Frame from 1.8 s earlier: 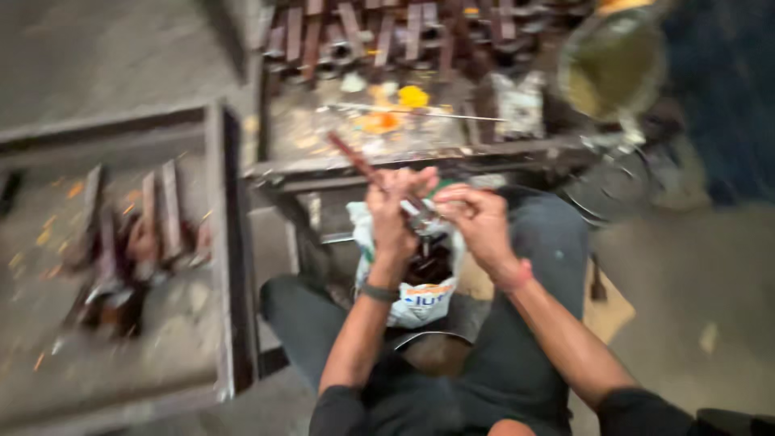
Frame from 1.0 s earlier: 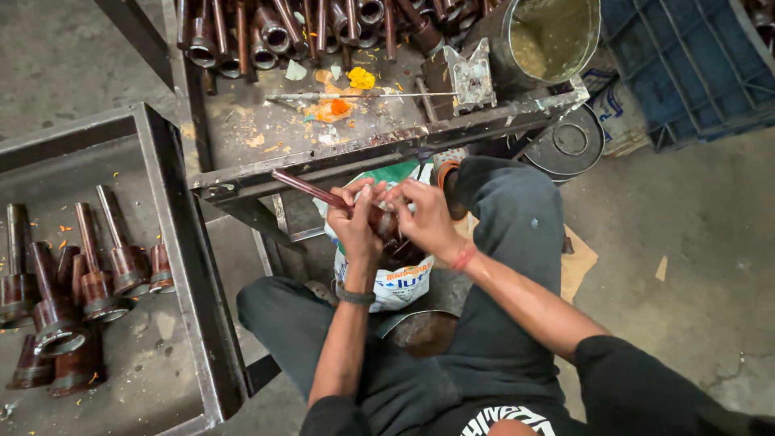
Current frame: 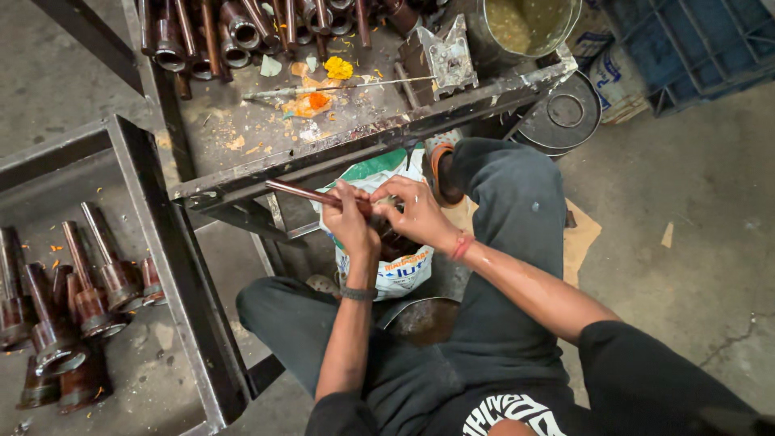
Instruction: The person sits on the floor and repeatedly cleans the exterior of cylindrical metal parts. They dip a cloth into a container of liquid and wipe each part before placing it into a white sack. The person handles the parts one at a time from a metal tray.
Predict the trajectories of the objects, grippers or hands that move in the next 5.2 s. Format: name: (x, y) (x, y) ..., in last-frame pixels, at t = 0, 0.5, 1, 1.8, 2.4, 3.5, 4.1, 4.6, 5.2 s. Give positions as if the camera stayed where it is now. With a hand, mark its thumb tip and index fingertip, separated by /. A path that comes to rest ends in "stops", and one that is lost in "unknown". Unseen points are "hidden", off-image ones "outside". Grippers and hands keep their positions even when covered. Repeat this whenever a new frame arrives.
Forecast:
brown cylindrical metal part: (335, 201) (345, 197) (333, 201) (325, 202) (346, 161) (307, 213) (303, 215) hidden hidden
small pale wiping cloth: (387, 203) (386, 211) (382, 209) (373, 206) (378, 202) (361, 212) hidden hidden hidden
left hand: (341, 181)/(345, 191) (379, 205)/(350, 184) (363, 192)/(341, 188) (357, 193)/(333, 190) (366, 194)/(327, 156) (307, 193)/(308, 200) (316, 200)/(309, 207) (372, 150)/(384, 138) (344, 183)/(351, 163)
right hand: (383, 205)/(378, 196) (388, 204)/(387, 210) (382, 227)/(378, 227) (380, 197)/(371, 194) (385, 203)/(380, 203) (370, 216)/(366, 205) (365, 235)/(364, 240) unknown

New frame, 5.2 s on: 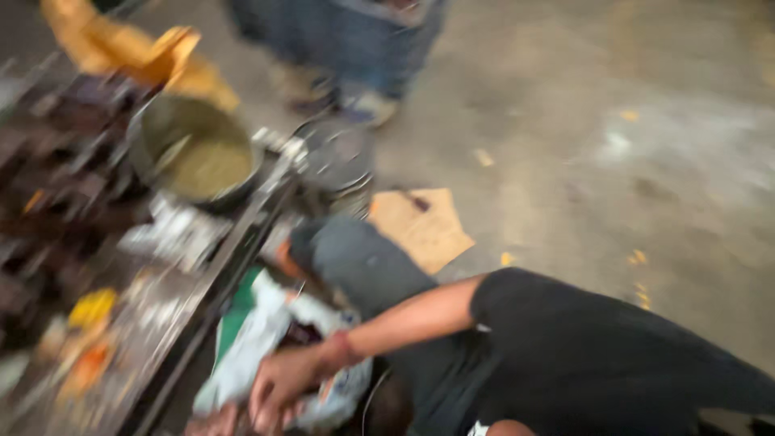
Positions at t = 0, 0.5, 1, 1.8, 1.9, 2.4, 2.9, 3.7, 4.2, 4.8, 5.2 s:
brown cylindrical metal part: hidden outside outside outside outside (246, 361) hidden hidden hidden hidden hidden
brown cylindrical metal part: outside outside outside outside outside outside outside outside outside (299, 431) outside
small pale wiping cloth: hidden hidden hidden (212, 417) (206, 401) (210, 326) (238, 322) (284, 314) (233, 369) (165, 239) (163, 242)
left hand: (178, 426)/(175, 394) outside outside outside outside (248, 342)/(261, 348) (297, 310)/(287, 316) outside outside (327, 420)/(319, 418) outside
right hand: (266, 417)/(263, 417) (253, 428)/(260, 430) (259, 427)/(257, 424) (222, 399)/(221, 409) (214, 394)/(210, 401) (222, 318)/(217, 320) (259, 279)/(250, 288) (302, 301)/(283, 304) (259, 356)/(241, 352) (164, 236)/(148, 228) (142, 266)/(133, 264)

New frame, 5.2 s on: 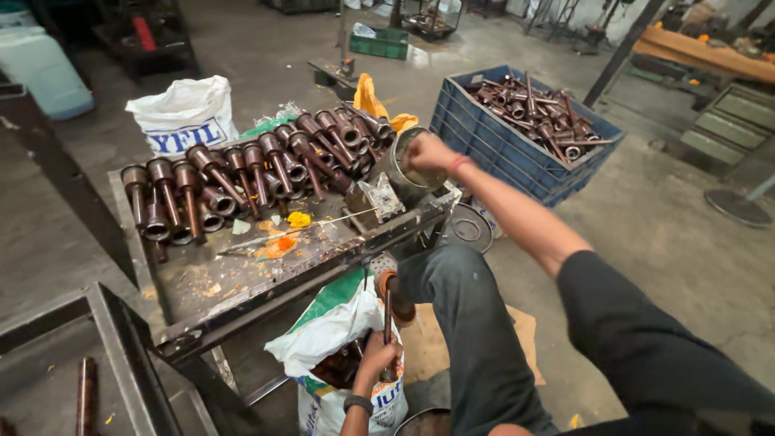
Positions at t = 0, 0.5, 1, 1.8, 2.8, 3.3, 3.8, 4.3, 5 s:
brown cylindrical metal part: (387, 333) (389, 335) (370, 334) (376, 335) (350, 337) (345, 343) (333, 331) (338, 325) (346, 326)
small pale wiping cloth: (434, 149) (430, 152) (418, 143) hidden (382, 321) (376, 324) (371, 329) hidden hidden
left hand: (402, 345)/(395, 341) (403, 346)/(400, 350) (388, 338)/(390, 344) (391, 336)/(391, 338) (335, 320)/(355, 324) (338, 320)/(349, 328) (344, 314)/(347, 317) (365, 320)/(358, 306) (377, 318)/(361, 302)
right hand: (406, 162)/(400, 161) (430, 138)/(430, 142) (423, 147)/(417, 141) (425, 164)/(409, 157) (393, 326)/(383, 321) (393, 337)/(380, 328) (382, 338)/(377, 338) (388, 321)/(387, 326) (390, 322)/(393, 331)

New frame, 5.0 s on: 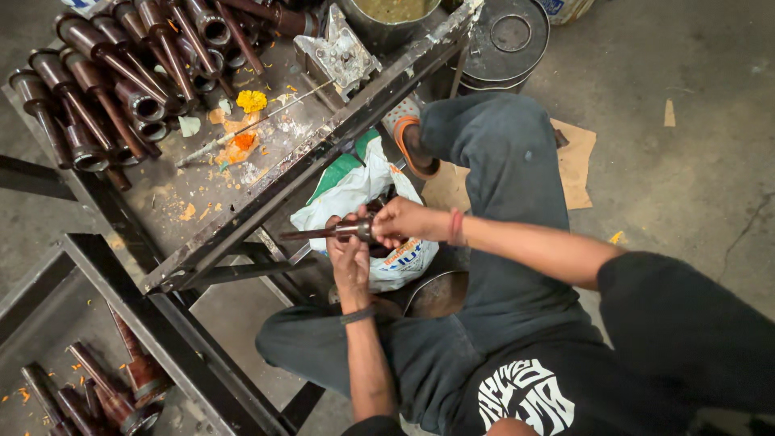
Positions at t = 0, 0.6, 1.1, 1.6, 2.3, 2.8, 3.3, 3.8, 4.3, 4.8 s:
brown cylindrical metal part: (334, 231) (325, 235) (324, 237) (325, 234) (327, 244) (335, 230) (331, 237) (336, 237) (359, 222) hidden
small pale wiping cloth: hidden (365, 219) (361, 227) (357, 235) hidden hidden (369, 241) (376, 223) (383, 206) (401, 200)
left hand: (355, 234)/(338, 214) (347, 236)/(328, 220) (358, 233)/(333, 219) (348, 224)/(342, 224) (351, 226)/(344, 230) (349, 225)/(348, 215) (353, 220)/(346, 228) (347, 223)/(353, 225) (364, 204)/(370, 207) (362, 218)/(345, 216)
right hand: (374, 233)/(379, 242) (370, 216)/(365, 219) (354, 218)/(352, 215) (364, 230)/(364, 227) (370, 251)/(367, 247) (370, 215)/(364, 212) (367, 247)/(365, 242) (373, 245)/(370, 240) (383, 203)/(382, 200) (402, 196)/(399, 192)

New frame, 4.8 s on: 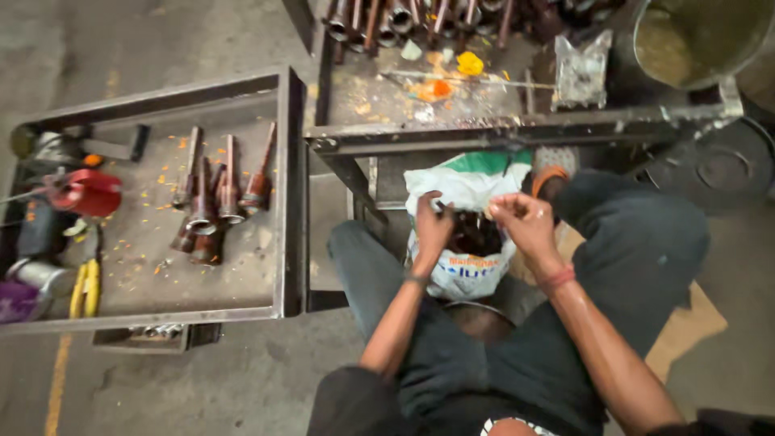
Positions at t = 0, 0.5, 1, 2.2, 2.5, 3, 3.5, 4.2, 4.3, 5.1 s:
reddish-brown cylindrical metal part: (260, 173) (271, 167) (289, 196) (441, 182) (430, 193) (416, 201) (415, 195) (421, 192) stops
small pale wiping cloth: (490, 212) (495, 233) (472, 218) outside (583, 40) (579, 27) (584, 13) hidden hidden (422, 189)
left hand: (450, 202)/(439, 190) (275, 200)/(266, 192) (342, 228)/(324, 214) (455, 196)/(446, 195) (446, 205)/(438, 204) (431, 212)/(423, 211) (432, 208)/(424, 207) (437, 198)/(432, 196) (440, 197)/(436, 199) (420, 172)/(429, 182)
right hand: (494, 210)/(494, 205) (499, 230)/(496, 223) (476, 216)/(472, 210) outside (602, 39)/(586, 28) (593, 39)/(580, 22) (583, 22)/(582, 4) outside outside (428, 198)/(423, 188)

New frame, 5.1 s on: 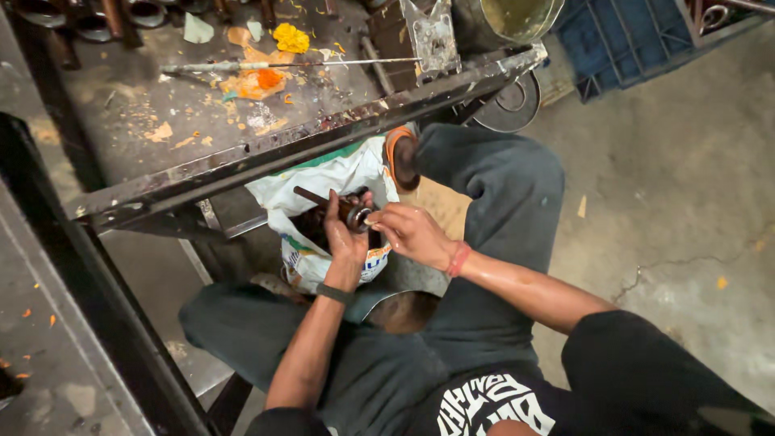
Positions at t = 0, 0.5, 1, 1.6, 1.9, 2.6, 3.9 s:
reddish-brown cylindrical metal part: (338, 207) (325, 199) (340, 187) (337, 189) (341, 188) (337, 193) (361, 196)
small pale wiping cloth: (369, 222) (371, 218) (381, 207) hidden hidden (390, 203) (399, 219)
left hand: (332, 192)/(348, 200) (327, 191)/(334, 192) (338, 191)/(343, 174) (365, 197)/(352, 169) (362, 196)/(356, 168) (374, 219)/(358, 177) (382, 207)/(375, 192)
right hand: (381, 229)/(371, 219) (370, 223)/(368, 220) (385, 209)/(384, 220) (391, 210)/(390, 213) (391, 207)/(391, 214) (392, 209)/(396, 220) (410, 215)/(402, 215)

